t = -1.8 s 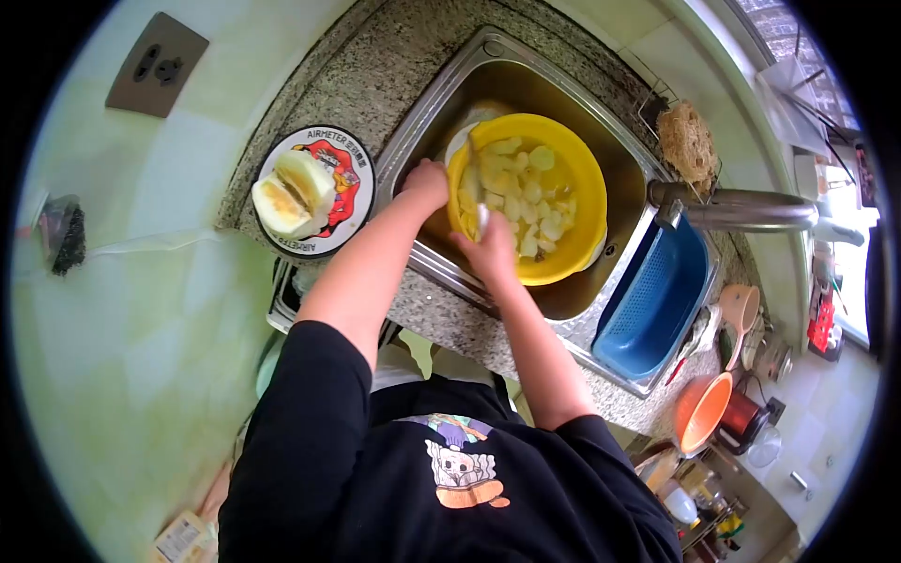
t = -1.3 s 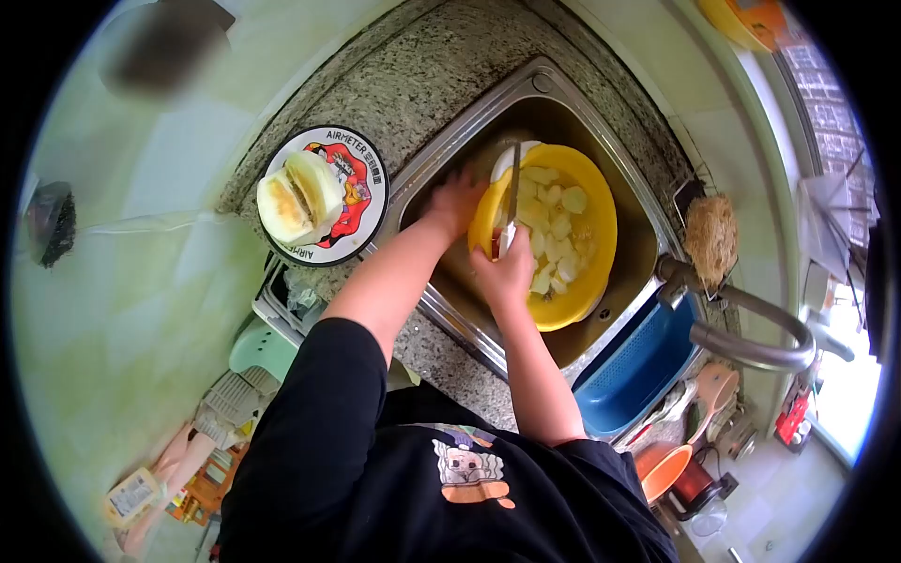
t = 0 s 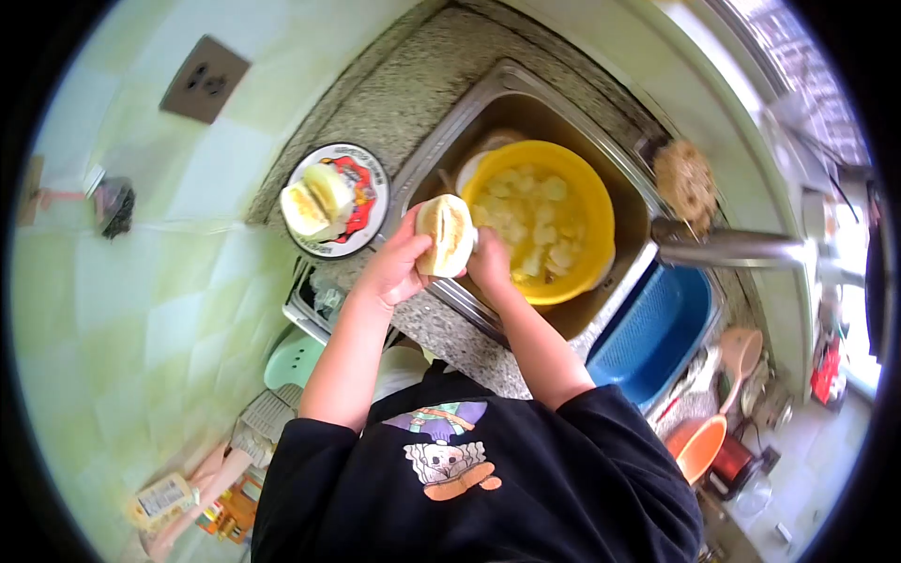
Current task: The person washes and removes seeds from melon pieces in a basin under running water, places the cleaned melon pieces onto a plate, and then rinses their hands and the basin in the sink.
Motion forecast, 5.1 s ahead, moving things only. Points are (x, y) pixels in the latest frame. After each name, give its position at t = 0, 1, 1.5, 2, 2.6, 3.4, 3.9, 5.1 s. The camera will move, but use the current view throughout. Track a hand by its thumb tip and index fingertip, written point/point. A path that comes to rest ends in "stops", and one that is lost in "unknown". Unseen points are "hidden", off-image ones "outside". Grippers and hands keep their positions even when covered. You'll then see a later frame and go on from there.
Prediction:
white-handled knife: hidden (601, 228) (563, 229) (561, 259) (557, 223) (609, 274) (677, 378) (688, 372)
peeled melon wedge: (445, 235) (579, 226) (557, 221) (569, 217) (495, 218) (528, 219) (588, 230) (570, 234)
left hand: (432, 236)/(437, 202) (570, 223)/(585, 219) (559, 215)/(568, 209) (564, 219)/(558, 200) (486, 218)/(489, 208) (523, 217)/(523, 206) (594, 231)/(586, 208) (579, 210)/(577, 213)
right hand: (461, 250)/(475, 239) (640, 272)/(655, 269) (612, 271)/(625, 265) (588, 285)/(591, 274) (592, 244)/(575, 240) (646, 322)/(652, 301) (675, 400)/(679, 392) unknown

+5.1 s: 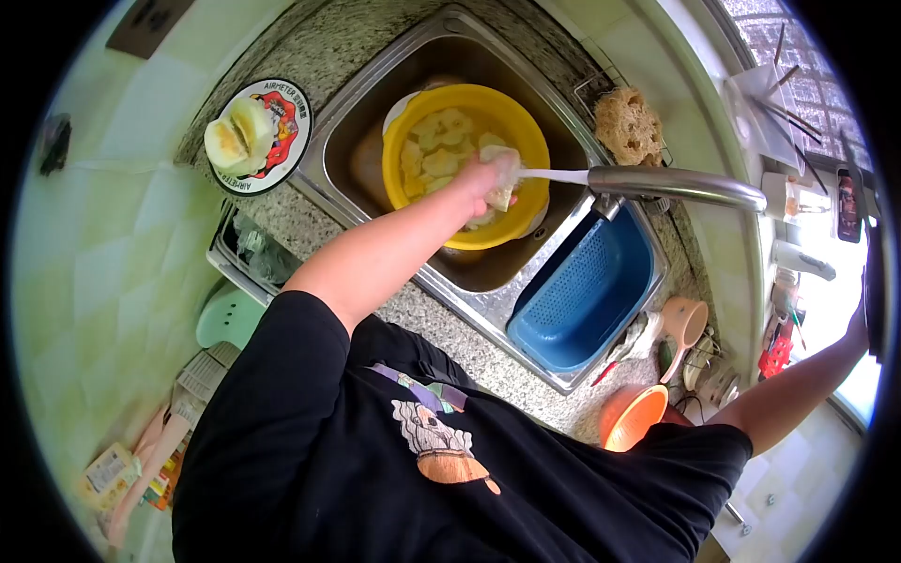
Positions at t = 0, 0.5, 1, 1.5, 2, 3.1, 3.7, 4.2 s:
peeled melon wedge: (500, 176) (521, 174) (483, 179) (473, 154) (466, 164) (465, 184) (460, 194) (505, 183)
metal faucet lever: (607, 205) (607, 205) (591, 186) (607, 205) (607, 205) (607, 205) (607, 205) (608, 195)
left hand: (510, 150)/(509, 156) (518, 143)/(528, 157) (480, 138)/(484, 141) (471, 139)/(480, 132) (462, 134)/(469, 127) (455, 175)/(470, 159) (453, 182)/(466, 171) (501, 159)/(510, 159)

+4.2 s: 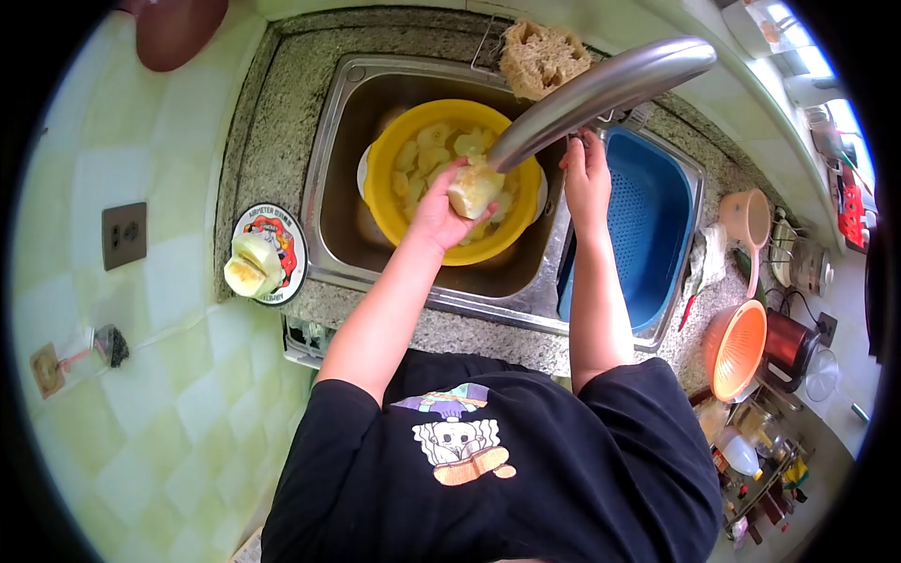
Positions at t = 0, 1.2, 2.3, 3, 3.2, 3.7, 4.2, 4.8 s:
peeled melon wedge: (474, 187) (451, 199) (484, 189) (454, 186) (445, 185) (455, 189) (482, 176) (424, 192)
left hand: (454, 170)/(467, 162) (436, 190)/(442, 174) (468, 176)/(467, 171) (435, 177)/(442, 179) (449, 180)/(437, 169) (431, 165)/(466, 165) (469, 154)/(496, 153) (406, 175)/(408, 161)
right hand: (574, 144)/(580, 133) (469, 166)/(473, 153) (494, 189)/(502, 161) (455, 193)/(462, 191) (452, 168)/(458, 179) (450, 179)/(461, 147) (499, 182)/(505, 162) (488, 211)/(483, 185)

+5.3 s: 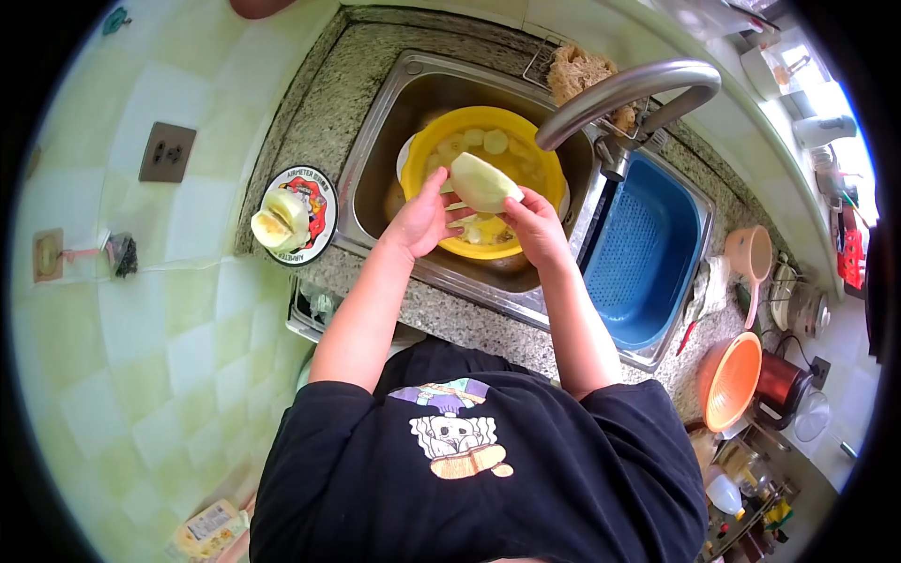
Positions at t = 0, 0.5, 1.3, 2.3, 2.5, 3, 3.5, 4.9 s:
peeled melon wedge: (483, 184) (458, 201) (371, 198) (298, 189) stops
peeled melon wedge: (287, 213) (287, 213) (287, 213) (279, 206) (283, 211) (279, 209) (275, 217) (468, 202)
left hand: (442, 170)/(463, 173) (454, 193)/(460, 186) (367, 214)/(337, 178) (272, 234)/(255, 220) (270, 238)/(254, 223) (268, 226)/(257, 215) (266, 232)/(254, 222) (459, 181)/(481, 182)
right hand: (508, 199)/(499, 188) (479, 234)/(482, 195) (367, 204)/(349, 185) (270, 218)/(281, 189) (273, 221)/(283, 195) (273, 210)/(281, 187) (273, 218)/(271, 205) (467, 214)/(463, 198)

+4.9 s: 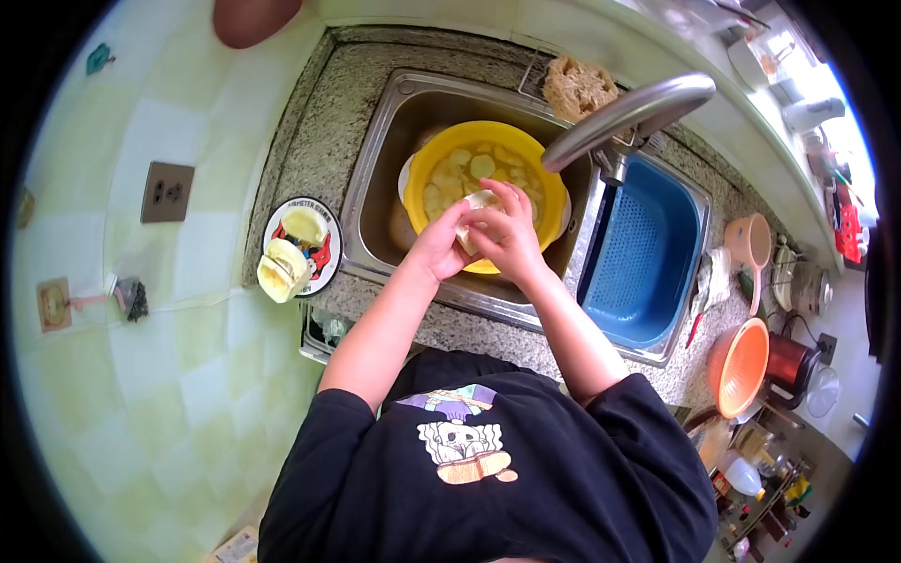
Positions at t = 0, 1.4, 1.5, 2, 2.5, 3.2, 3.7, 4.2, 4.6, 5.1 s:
peeled melon wedge: (474, 221) (470, 220) (470, 217) (497, 204) (523, 190) (522, 204) (504, 202) (483, 215) (468, 208) (465, 191)
left hand: (464, 202)/(486, 201) (452, 206)/(466, 207) (449, 204)/(463, 205) (496, 202)/(490, 183) (471, 215)/(473, 188) (466, 185)/(465, 175) (487, 171)/(510, 187) (479, 225)/(487, 202) (460, 211)/(465, 209) (461, 204)/(463, 197)
right hand: (475, 235)/(471, 220) (502, 197)/(503, 190) (507, 202)/(507, 187) (498, 210)/(502, 187) (543, 189)/(549, 174) (542, 202)/(548, 189) (519, 194)/(525, 177) (496, 191)/(499, 185) (500, 189)/(513, 165) (463, 216)/(484, 175)

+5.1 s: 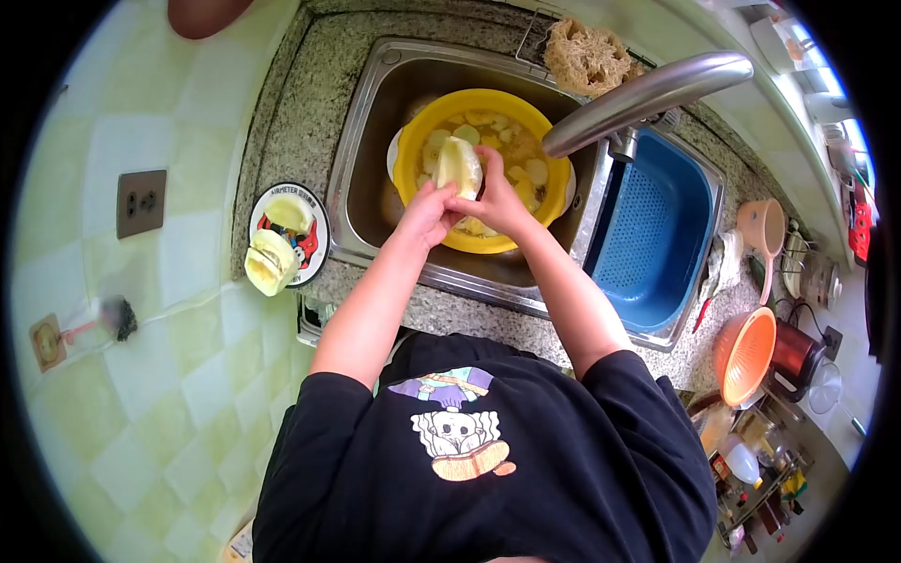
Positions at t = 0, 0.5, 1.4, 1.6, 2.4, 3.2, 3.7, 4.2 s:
peeled melon wedge: (458, 169) (458, 188) (499, 147) (375, 160) (285, 207) stops
left hand: (454, 183)/(456, 174) (451, 193)/(452, 185) (467, 198)/(465, 189) (383, 246)/(376, 235) (357, 282)/(339, 263) (466, 245)/(474, 224) (259, 268)/(234, 267) (260, 260)/(260, 260)
right hand: (456, 198)/(479, 151) (500, 159)/(501, 154) (498, 137)/(500, 121) (362, 152)/(366, 130) (273, 212)/(277, 185) (505, 183)/(501, 167) (424, 215)/(427, 204) (284, 278)/(293, 267)

